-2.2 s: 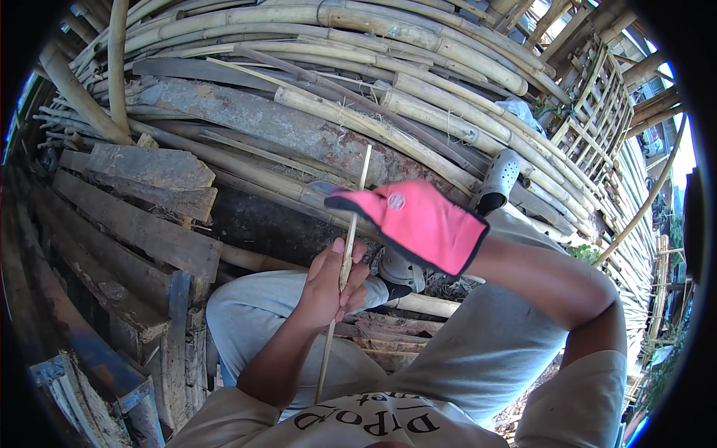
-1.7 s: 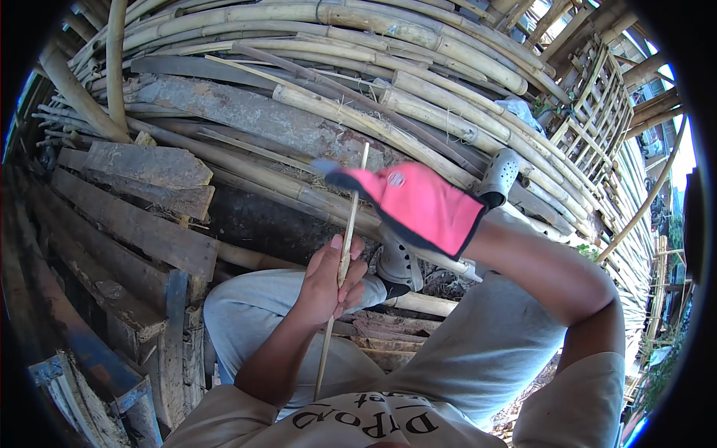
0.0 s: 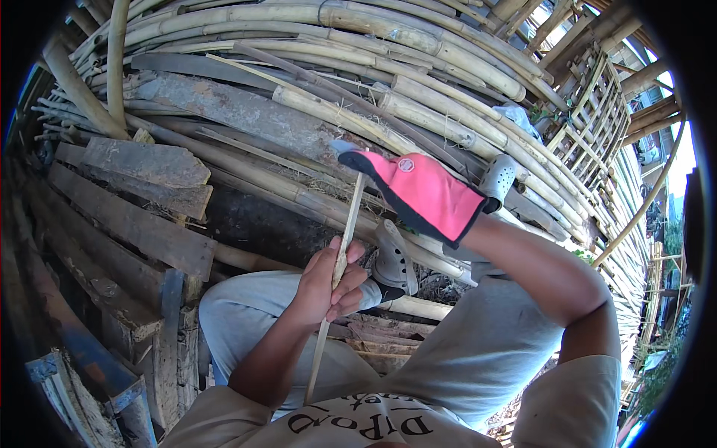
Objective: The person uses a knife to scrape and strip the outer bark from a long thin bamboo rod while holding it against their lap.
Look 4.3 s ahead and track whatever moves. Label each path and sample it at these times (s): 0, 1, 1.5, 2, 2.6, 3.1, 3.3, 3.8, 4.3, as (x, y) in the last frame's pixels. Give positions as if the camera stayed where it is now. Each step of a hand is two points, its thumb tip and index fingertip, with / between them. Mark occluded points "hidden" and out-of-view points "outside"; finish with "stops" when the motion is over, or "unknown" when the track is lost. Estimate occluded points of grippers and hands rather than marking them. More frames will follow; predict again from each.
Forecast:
thin bamboo strip: (337, 274) (334, 278) (336, 276) (334, 275) (338, 277) (332, 275) (328, 274) (321, 273) hidden
small knife with pink handle: (365, 159) (339, 204) (350, 202) (353, 194) (371, 198) (371, 218) (377, 227) (385, 160) (395, 159)
left hand: (333, 234)/(351, 261) (331, 233)/(348, 262) (334, 229)/(350, 253) (333, 228)/(350, 253) (337, 227)/(353, 253) (330, 226)/(350, 243) (325, 221)/(345, 240) (317, 215)/(335, 237) unknown
right hand: (383, 204)/(339, 169) (365, 211)/(345, 193) (373, 227)/(352, 211) (389, 207)/(349, 193) (380, 220)/(366, 222) (374, 240)/(367, 225) (365, 253)/(373, 238) (389, 174)/(388, 192) (381, 172)/(392, 190)

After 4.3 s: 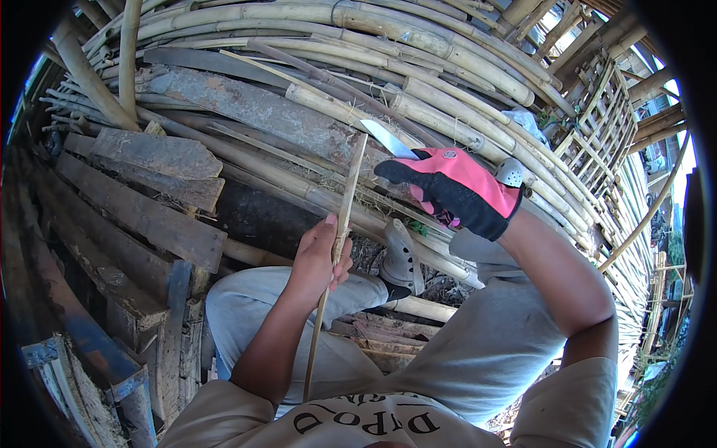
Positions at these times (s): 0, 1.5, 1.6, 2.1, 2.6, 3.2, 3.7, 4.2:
thin bamboo strip: hidden (357, 277) (361, 277) (385, 284) (347, 271) (357, 273) (347, 274) (347, 278)
small knife with pink handle: (409, 155) (372, 231) (375, 233) (372, 221) (368, 207) (378, 218) (394, 160) (361, 220)
right hand: (395, 166)/(406, 184) (375, 245)/(398, 221) (376, 245)/(401, 220) (449, 113)/(453, 115) (371, 211)/(406, 200) (373, 229)/(412, 207) (399, 148)/(423, 153) (363, 221)/(391, 212)

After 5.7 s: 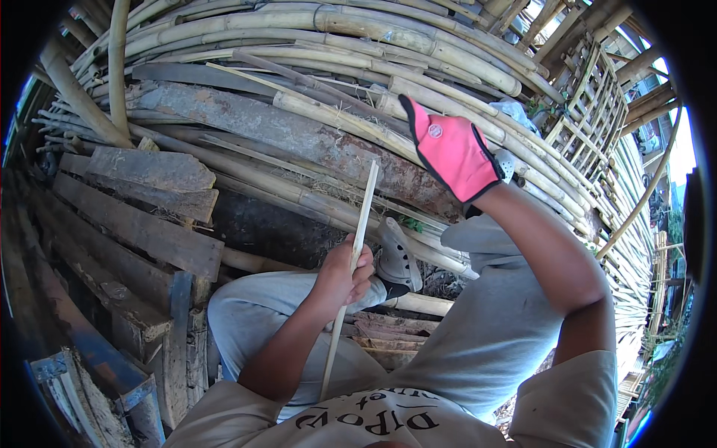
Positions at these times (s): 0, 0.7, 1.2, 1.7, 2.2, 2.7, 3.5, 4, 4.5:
thin bamboo strip: (350, 278) (378, 278) (344, 272) (350, 278) (349, 277) (345, 277) (340, 273) stops
small knife with pink handle: hidden hidden (368, 152) (373, 171) (355, 198) (356, 183) (359, 169) (350, 182) (341, 209)
left hand: (353, 233)/(361, 264) (365, 241)/(376, 276) (342, 221)/(353, 253) (347, 232)/(360, 261) (347, 228)/(360, 258) (341, 227)/(355, 258) (336, 226)/(351, 257) stops
right hand: (419, 122)/(422, 115) (450, 124)/(444, 101) (393, 170)/(366, 154) (383, 187)/(366, 174) (373, 202)/(366, 194) (371, 195)/(379, 189) (365, 186)/(374, 190) (363, 217)/(349, 207) (363, 204)/(354, 194)

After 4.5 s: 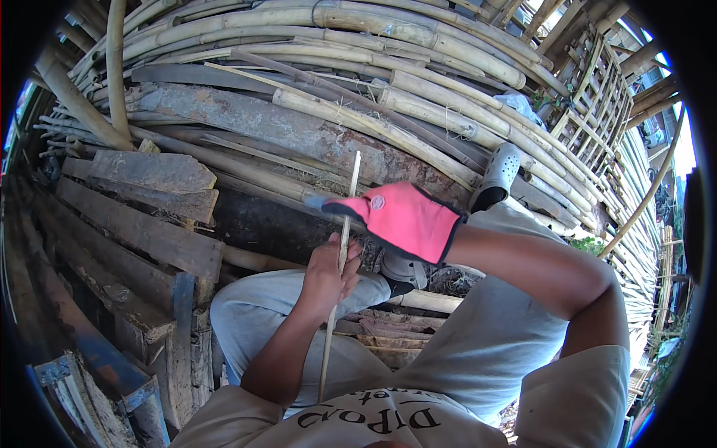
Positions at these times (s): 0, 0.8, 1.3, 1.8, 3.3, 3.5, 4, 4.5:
thin bamboo strip: (339, 276) (346, 273) (345, 261) (343, 260) (350, 264) (349, 264) (344, 260) (342, 262)
small knife with pink handle: (342, 207) (360, 187) (373, 141) (367, 163) (355, 208) (359, 205) (398, 153) (385, 139)
right hand: (364, 202)/(355, 191) (364, 207)/(351, 197) (382, 167)/(381, 168) (371, 177)/(387, 193) (363, 206)/(381, 207) (365, 207)/(379, 228) (399, 126)/(414, 172) (388, 141)/(405, 152)

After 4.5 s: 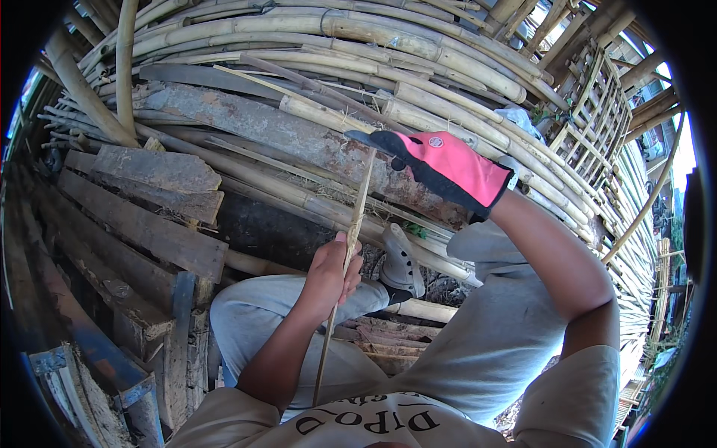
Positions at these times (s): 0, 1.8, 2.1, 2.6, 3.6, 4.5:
thin bamboo strip: (345, 267) (329, 258) (332, 259) (326, 253) (317, 260) (328, 273)
small knife with pink handle: (390, 149) (375, 223) (374, 222) (366, 188) (352, 200) (358, 193)
left hand: (342, 227)/(353, 256) (343, 231)/(356, 234) (346, 229)/(356, 232) (323, 215)/(347, 227) (313, 210)/(333, 229) (332, 225)/(342, 256)
right hand: (392, 151)/(408, 162) (376, 221)/(356, 218) (377, 218)/(378, 224) (364, 201)/(366, 177) (353, 212)/(381, 195) (360, 194)/(392, 187)

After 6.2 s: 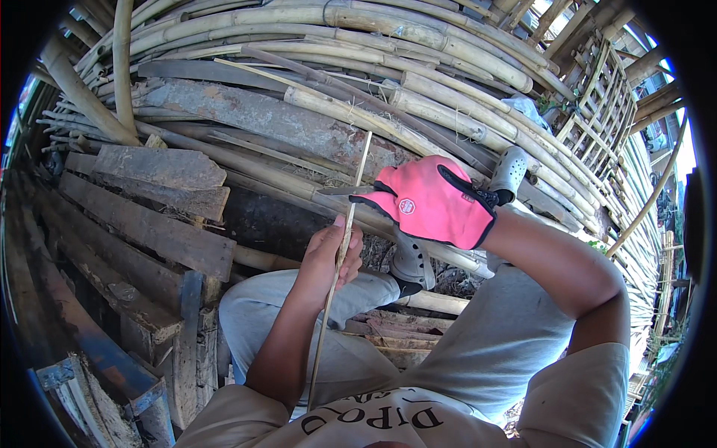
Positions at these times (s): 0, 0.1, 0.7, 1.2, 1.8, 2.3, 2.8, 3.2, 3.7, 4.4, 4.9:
thin bamboo strip: (337, 265) (337, 265) (349, 264) (338, 263) (344, 264) (349, 267) (352, 262) (358, 265) (367, 273) stops
small knife with pink handle: (369, 190) (369, 190) (366, 204) (374, 173) (359, 203) (385, 147) (379, 150) (371, 140) (384, 163) (395, 158) (365, 209)
right hand: (376, 199)/(402, 190) (376, 199)/(401, 190) (369, 207)/(402, 196) (380, 172)/(405, 167) (363, 213)/(390, 197) (384, 157)/(415, 156) (385, 158)/(398, 154) (399, 150)/(370, 133) (411, 190)/(383, 156) (413, 189)/(393, 169) (391, 203)/(394, 201)

